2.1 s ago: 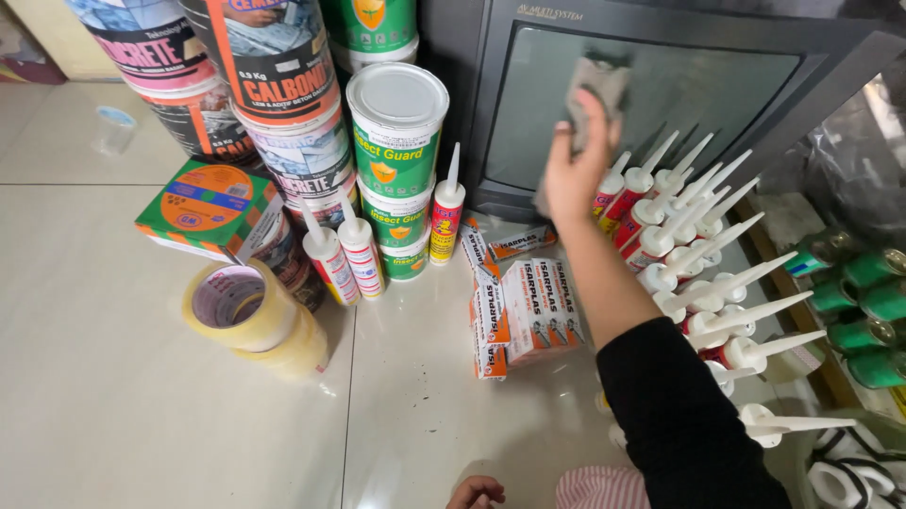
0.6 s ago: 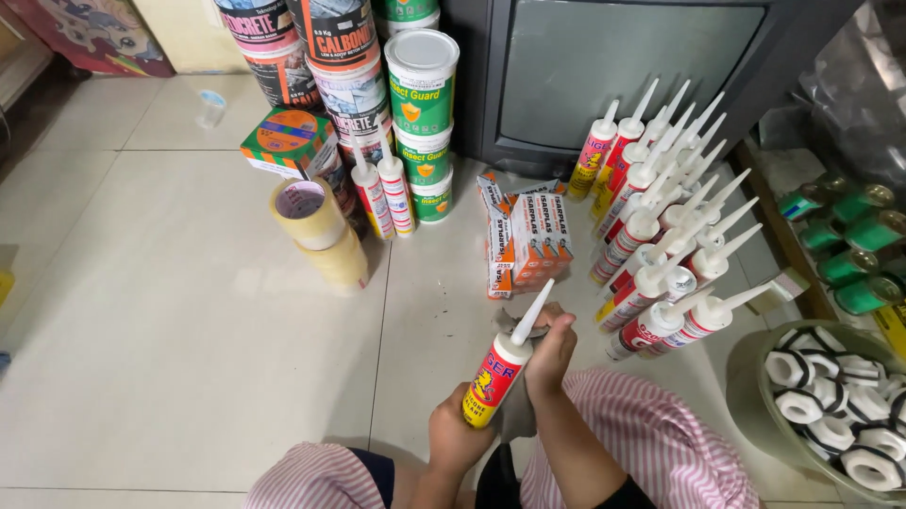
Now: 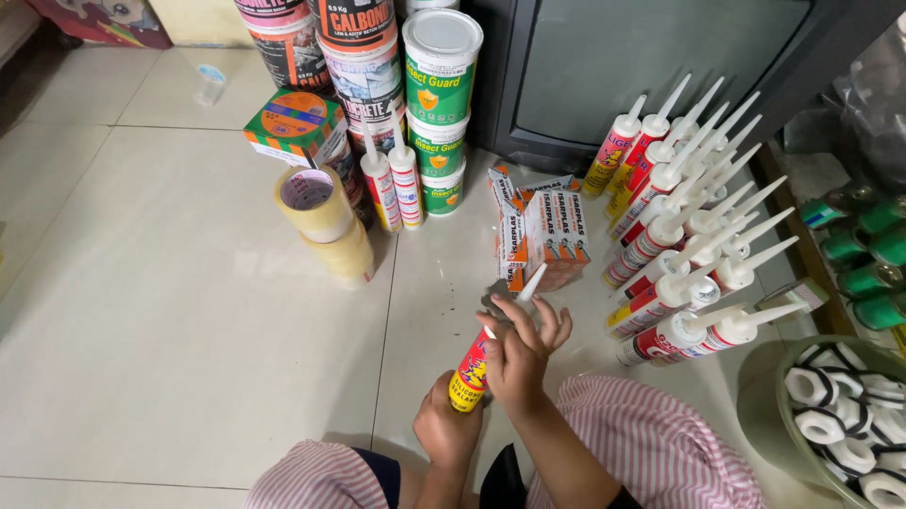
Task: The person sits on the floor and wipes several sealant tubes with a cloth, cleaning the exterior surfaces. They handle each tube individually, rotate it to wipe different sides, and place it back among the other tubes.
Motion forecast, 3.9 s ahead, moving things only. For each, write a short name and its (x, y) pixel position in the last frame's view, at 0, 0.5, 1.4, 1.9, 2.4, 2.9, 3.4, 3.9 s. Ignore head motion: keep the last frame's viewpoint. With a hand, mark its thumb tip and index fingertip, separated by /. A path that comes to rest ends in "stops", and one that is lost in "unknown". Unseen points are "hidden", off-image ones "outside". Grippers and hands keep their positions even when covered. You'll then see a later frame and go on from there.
grey wiping cloth: (498, 305) (503, 338) (421, 340) (510, 383) (537, 419) (479, 320) (432, 441) (495, 336)
red and yellow sealant tube: (477, 368) (503, 382) (444, 328) (483, 387) (517, 388) (510, 352) (454, 415) (434, 371)
left hand: (481, 391)/(456, 374) (524, 426)/(510, 402) (448, 381)/(481, 385) (464, 401)/(496, 409) (470, 395)/(513, 409) (466, 386)/(493, 403) (413, 375)/(447, 353) (421, 378)/(416, 357)
right hand: (495, 338)/(481, 316) (588, 358)/(528, 370) (436, 389)/(421, 364) (495, 364)/(510, 311) (557, 337)/(519, 343) (499, 357)/(492, 347) (458, 365)/(442, 433) (467, 381)/(486, 341)

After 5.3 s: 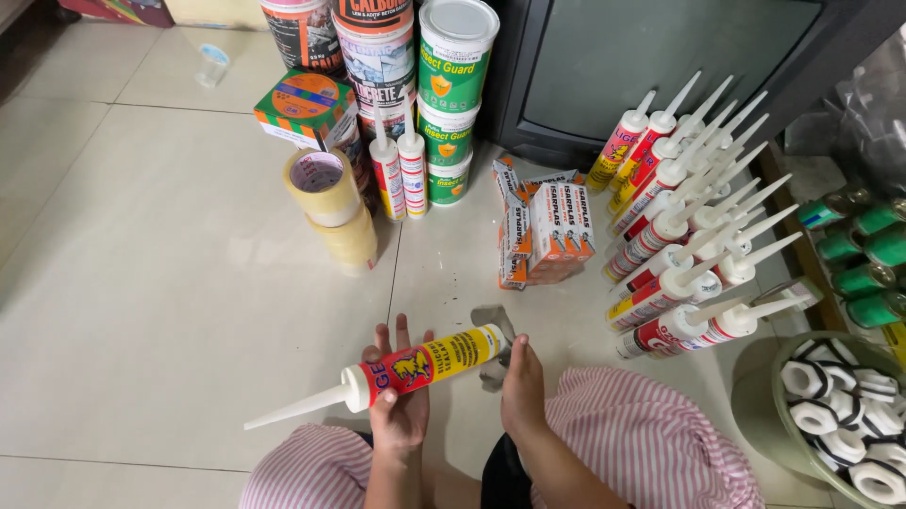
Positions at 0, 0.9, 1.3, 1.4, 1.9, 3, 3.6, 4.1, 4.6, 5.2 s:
grey wiping cloth: (494, 339) (510, 369) (562, 393) (584, 384) (632, 226) (541, 100) (428, 238) (526, 394) (472, 402) (496, 381)
red and yellow sealant tube: (422, 366) (417, 375) (512, 377) (537, 360) (613, 205) hidden (615, 166) stops
white sealant tube with red stripes: (413, 174) (413, 174) (413, 174) (413, 174) (413, 174) (413, 174) (420, 197) (478, 371) (474, 377) (486, 378)
left hand: (398, 392)/(382, 362) (449, 379)/(438, 362) (536, 393)/(516, 348) (537, 385)/(502, 330) (471, 339)/(485, 332) (465, 339)/(491, 344) (462, 341)/(460, 335) (494, 391)/(484, 379) (506, 418)/(490, 399) (502, 406)/(491, 396)
right hand: (528, 332)/(494, 338) (507, 352)/(521, 344) (525, 352)/(525, 353) (559, 325)/(558, 327) (636, 146)/(640, 163) (533, 84)/(529, 75) (427, 177)/(423, 174) (509, 305)/(492, 307) (472, 447)/(469, 341) (504, 345)/(517, 358)

